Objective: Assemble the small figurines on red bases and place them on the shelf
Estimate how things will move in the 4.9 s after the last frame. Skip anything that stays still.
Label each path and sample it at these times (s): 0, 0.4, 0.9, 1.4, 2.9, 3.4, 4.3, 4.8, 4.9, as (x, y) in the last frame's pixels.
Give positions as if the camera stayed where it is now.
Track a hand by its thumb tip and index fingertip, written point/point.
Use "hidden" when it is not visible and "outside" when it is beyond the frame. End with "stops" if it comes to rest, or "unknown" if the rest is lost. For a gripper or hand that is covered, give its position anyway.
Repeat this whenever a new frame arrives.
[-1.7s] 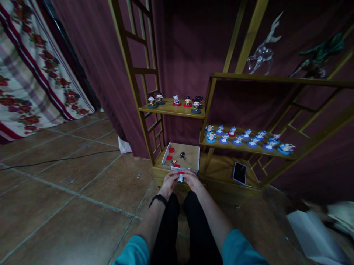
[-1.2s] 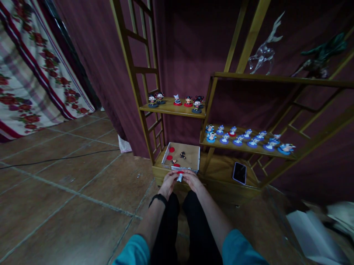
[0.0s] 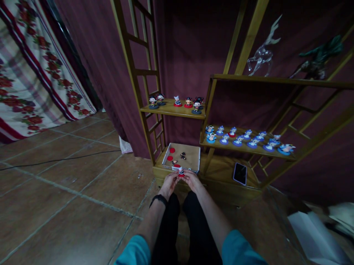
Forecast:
left hand: (179, 174)/(179, 171) (180, 174)/(180, 170) (182, 175)/(180, 170) (181, 175)/(180, 172) (181, 176)/(180, 171) (181, 176)/(180, 171) (184, 181)/(184, 173) unknown

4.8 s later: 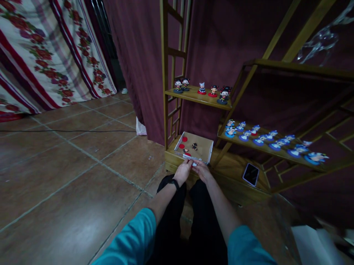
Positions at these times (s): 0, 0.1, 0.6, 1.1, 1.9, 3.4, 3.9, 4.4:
white-haired figurine on red base: (193, 163) (193, 164) (194, 164) (195, 164) (192, 162) (189, 160) (190, 130) (197, 84)
right hand: (194, 166)/(194, 161) (194, 166)/(194, 161) (195, 167)/(196, 162) (196, 167)/(196, 163) (196, 164)/(196, 162) (195, 163)/(194, 162) (202, 161)/(201, 160) (205, 161)/(204, 161)

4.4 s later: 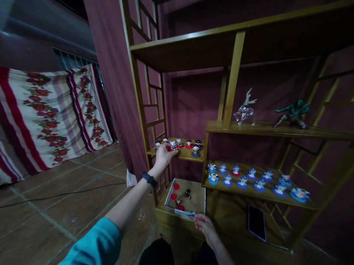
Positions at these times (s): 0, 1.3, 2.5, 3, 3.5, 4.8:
left hand: (177, 151)/(172, 147) (175, 145)/(172, 144) (172, 146)/(171, 144) (184, 146)/(179, 145) (185, 147)/(179, 145) (175, 144)/(176, 141)
right hand: (197, 220)/(197, 219) (207, 218)/(205, 215) (208, 220)/(207, 216) (207, 219)/(206, 216) (207, 218)/(206, 215) (210, 217)/(208, 214)

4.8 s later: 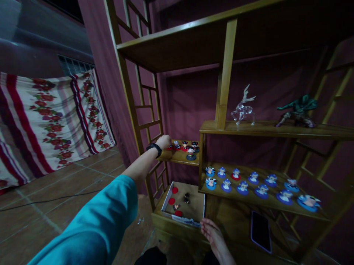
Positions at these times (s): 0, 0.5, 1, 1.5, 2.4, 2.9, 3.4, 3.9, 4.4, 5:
left hand: (170, 146)/(171, 144) (171, 147)/(173, 140) (178, 152)/(180, 146) (174, 145)/(173, 132) (168, 143)/(171, 130) (153, 152)/(147, 140) (154, 153)/(147, 143) (153, 154)/(145, 143) unknown

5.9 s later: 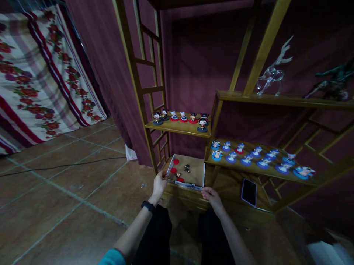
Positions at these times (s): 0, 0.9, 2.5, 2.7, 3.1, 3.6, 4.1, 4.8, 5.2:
small black-haired figurine: (179, 175) (179, 175) (189, 162) stops
round red base: (180, 180) (180, 180) hidden (183, 169) (183, 163) stops
left hand: (168, 177)/(169, 171) (172, 161)/(170, 158) (182, 177)/(184, 174) (184, 166)/(184, 164) (181, 163)/(182, 162) (182, 163)/(183, 162) stops
right hand: (204, 191)/(203, 191) (180, 172)/(177, 171) (188, 161)/(190, 160) stops

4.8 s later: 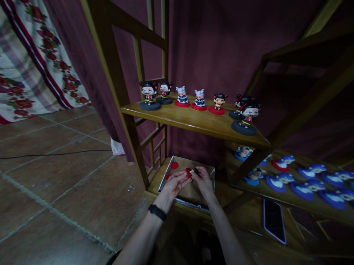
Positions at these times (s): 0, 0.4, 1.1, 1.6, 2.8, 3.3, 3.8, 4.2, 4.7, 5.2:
round red base: (188, 173) (189, 172) (189, 173) (187, 173) (186, 177) (184, 173) (188, 167) (186, 176) (186, 180) (183, 176)
right hand: (193, 173)/(195, 169) (194, 172)/(196, 169) (193, 173)/(195, 171) (191, 173)/(193, 167) (188, 175)/(188, 172) (189, 175)/(189, 168) (191, 172)/(190, 165) (190, 174)/(190, 167) (189, 176)/(188, 172) (188, 176)/(188, 175)

